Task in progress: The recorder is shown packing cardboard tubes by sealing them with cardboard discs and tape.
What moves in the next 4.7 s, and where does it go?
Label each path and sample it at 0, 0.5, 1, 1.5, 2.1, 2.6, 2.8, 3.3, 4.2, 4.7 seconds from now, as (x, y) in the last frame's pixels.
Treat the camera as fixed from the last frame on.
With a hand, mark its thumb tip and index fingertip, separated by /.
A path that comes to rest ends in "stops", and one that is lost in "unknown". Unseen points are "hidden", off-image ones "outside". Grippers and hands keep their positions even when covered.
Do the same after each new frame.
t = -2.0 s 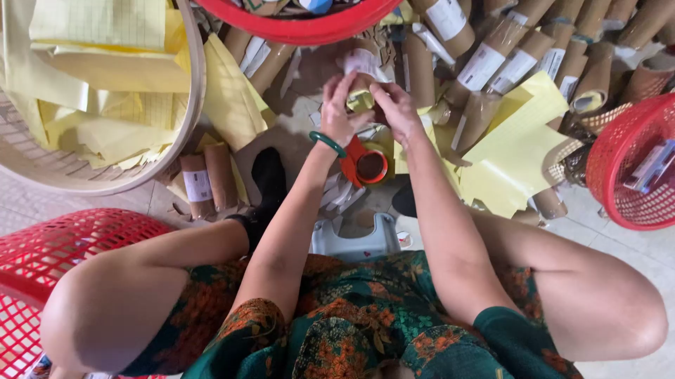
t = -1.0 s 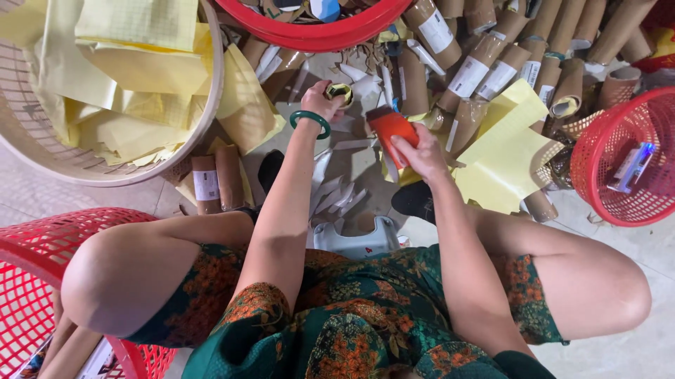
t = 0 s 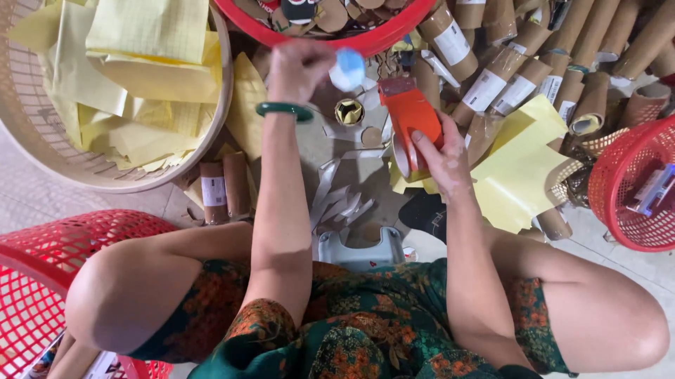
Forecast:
orange tape dispenser: (411, 124) (411, 134) (390, 131) (417, 147) (377, 133) (383, 135) (407, 133) (392, 130) (381, 128) (378, 163)
blue and white cardboard disc: (347, 68) (345, 105) (345, 104) (345, 104) (345, 104) (345, 109) (340, 103) (340, 103) (341, 99) (324, 86)
left hand: (332, 60)/(332, 54) (334, 100)/(335, 96) (340, 93)/(332, 93) (311, 84)/(312, 83) (333, 90)/(331, 85) (351, 122)/(352, 90) (346, 130)/(348, 70) (326, 82)/(331, 87) (352, 99)/(344, 81) (342, 80)/(340, 75)
right hand: (415, 134)/(429, 111) (416, 139)/(426, 119) (405, 155)/(414, 120) (424, 164)/(424, 132) (376, 155)/(390, 127) (380, 154)/(393, 126) (409, 149)/(420, 122) (409, 155)/(407, 117) (365, 154)/(377, 120) (398, 125)/(390, 117)

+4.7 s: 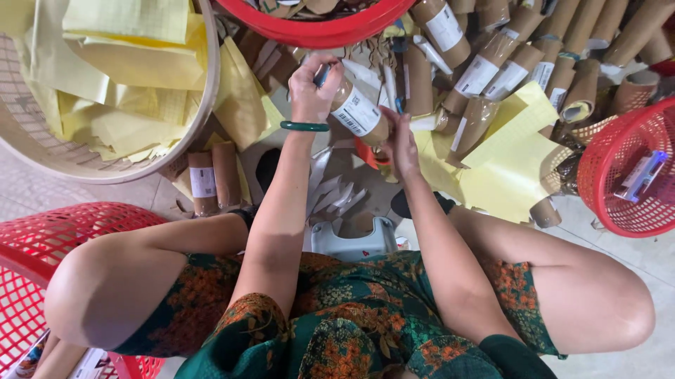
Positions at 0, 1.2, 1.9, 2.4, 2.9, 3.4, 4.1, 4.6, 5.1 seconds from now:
orange tape dispenser: (369, 154) (369, 154) (369, 154) (369, 154) (355, 121) (381, 113) (387, 112) (397, 106) (397, 89)
labeled cardboard tube: (355, 108) (384, 124) hidden hidden hidden hidden hidden hidden hidden
labeled cardboard tube: (441, 31) (441, 31) (428, 10) (407, 7) (324, 70) (333, 104) (338, 100) (333, 85) (333, 85)
brown cardboard disc: hidden outside outside outside outside outside outside outside (324, 46)
left hand: (339, 70)/(337, 66) (359, 123)/(348, 124) (381, 86)/(390, 71) (388, 90)/(379, 71) (312, 67)/(331, 78) (322, 94)/(341, 97) (318, 79)/(335, 94) (306, 0)/outside (312, 47)/(313, 47)
right hand: (393, 118)/(384, 110) (418, 128)/(410, 131) (431, 64)/(442, 54) (406, 71)/(430, 40) (349, 131)/(371, 106) (382, 126)/(393, 105) (389, 127)/(393, 106) (399, 122)/(406, 100) (398, 106)/(407, 81)

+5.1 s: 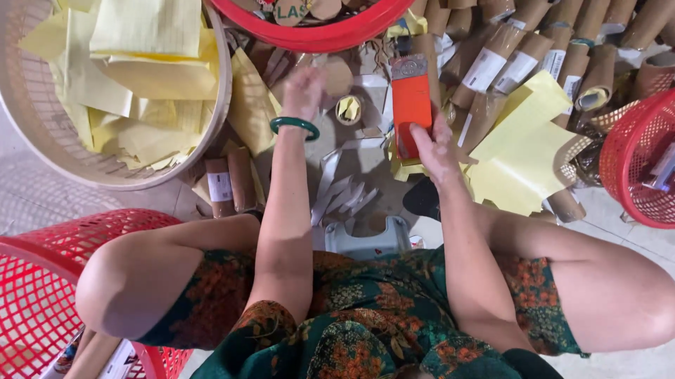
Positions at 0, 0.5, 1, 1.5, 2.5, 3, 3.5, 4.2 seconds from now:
orange tape dispenser: (411, 107) (413, 118) (412, 118) (403, 115) (390, 133) (381, 125) (404, 118) (407, 114)
labeled cardboard tube: (348, 109) (348, 109) (348, 109) (348, 109) (348, 109) (343, 103) (335, 98) (348, 99)
brown cardboard disc: (334, 76) (343, 109) (347, 115) (345, 108) (345, 108) (346, 99) (336, 93) (348, 95)
left hand: (323, 73)/(324, 73) (333, 103)/(330, 98) (336, 107)/(333, 101) (341, 111)/(324, 85) (328, 94)/(329, 92) (358, 113)/(342, 81) (339, 90)/(324, 56) (319, 87)/(320, 89)
right hand: (414, 125)/(422, 98) (415, 132)/(422, 108) (416, 133)/(421, 110) (407, 129)/(413, 106) (384, 150)/(398, 122) (378, 149)/(392, 116) (405, 138)/(413, 105) (398, 129)/(406, 100)

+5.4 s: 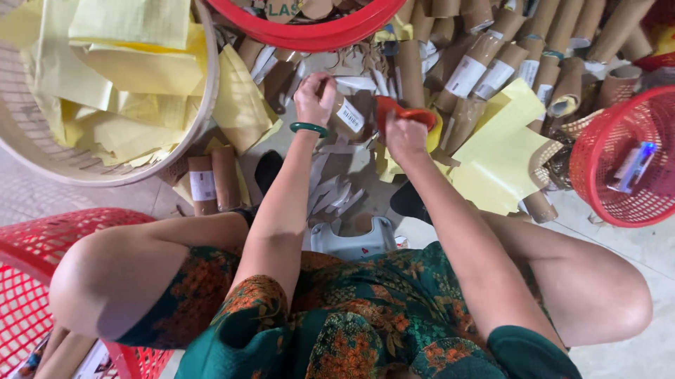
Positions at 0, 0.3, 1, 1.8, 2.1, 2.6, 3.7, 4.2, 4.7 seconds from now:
orange tape dispenser: (401, 118) (385, 149) (383, 145) (383, 145) (383, 145) (391, 123) (442, 104) (435, 121) (433, 133)
labeled cardboard tube: (346, 113) (350, 110) (392, 72) hidden hidden hidden hidden hidden hidden
brown cardboard disc: (325, 89) (314, 81) (382, 29) hidden hidden hidden hidden hidden hidden
labeled cardboard tube: (410, 73) (410, 73) (403, 72) (396, 71) (375, 75) (345, 110) (357, 110) (363, 109) (384, 94)
left hand: (334, 81)/(331, 77) (327, 74)/(327, 71) (406, 113)/(396, 91) (342, 81)/(342, 73) (378, 83)/(372, 80) (338, 97)/(346, 100) (345, 105)/(358, 101) (354, 102)/(367, 96) (346, 57)/(347, 57)
right hand: (391, 125)/(393, 108) (393, 114)/(387, 114) (449, 100)/(420, 93) (392, 105)/(413, 80) (386, 109)/(384, 88) (384, 142)/(410, 108) (450, 113)/(462, 98) (447, 130)/(458, 119) (453, 140)/(460, 130)

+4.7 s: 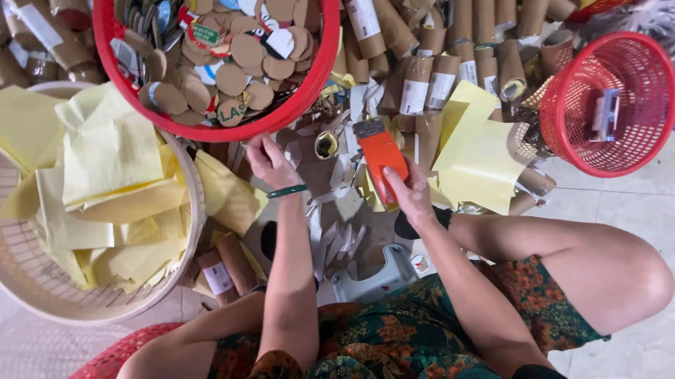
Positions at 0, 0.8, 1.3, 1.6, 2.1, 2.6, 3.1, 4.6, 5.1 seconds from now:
orange tape dispenser: (382, 158) (382, 153) (377, 159) (373, 158) (364, 156) (387, 176) (358, 166) (387, 166) (352, 162)
brown cardboard disc: hidden (304, 79) (322, 142) (318, 142) stops
left hand: (267, 137)/(268, 137) (291, 76)/(290, 72) (308, 140)/(307, 138) (309, 140)/(305, 138) (305, 136)/(303, 136) (286, 139)/(286, 141) (300, 141)/(297, 135) (314, 154)/(310, 120) (325, 155)/(308, 117)
right hand: (388, 170)/(394, 155) (389, 165)/(399, 150) (382, 169)/(391, 153) (380, 172)/(389, 153) (376, 177)/(380, 151) (400, 191)/(398, 164) (360, 180)/(367, 155) (389, 177)/(392, 153) (353, 173)/(360, 150)

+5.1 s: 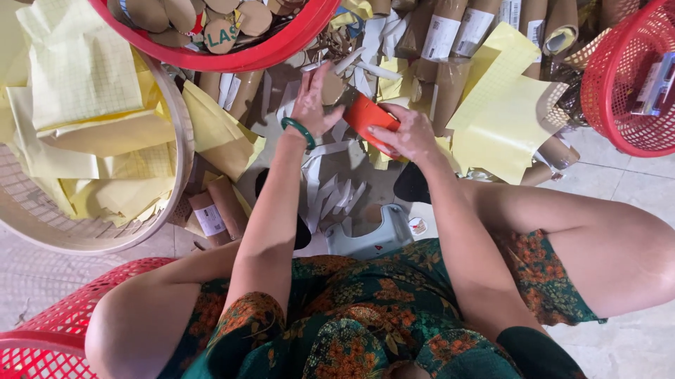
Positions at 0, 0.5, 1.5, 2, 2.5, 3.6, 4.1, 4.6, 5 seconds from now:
orange tape dispenser: (368, 119) (397, 123) (388, 114) (404, 109) (421, 102) (379, 106) (355, 122) (349, 131) (355, 119)
labeled cardboard tube: (331, 93) (322, 93) (322, 93) (322, 93) (322, 93) (321, 98) (317, 94) (312, 113) (315, 93)
left hand: (340, 107)/(327, 60) (328, 112)/(322, 54) (270, 86)/(261, 81) (339, 102)/(348, 100) (280, 92)/(284, 92) (337, 96)/(305, 76) (313, 103)/(307, 101) (322, 121)/(324, 115) (298, 86)/(297, 84)
right hand: (370, 130)/(381, 106) (397, 131)/(409, 115) (410, 127)/(395, 92) (435, 121)/(416, 89) (442, 111)/(424, 81) (378, 138)/(375, 98) (368, 137)/(367, 109) (365, 145)/(357, 117) (365, 136)/(365, 106)

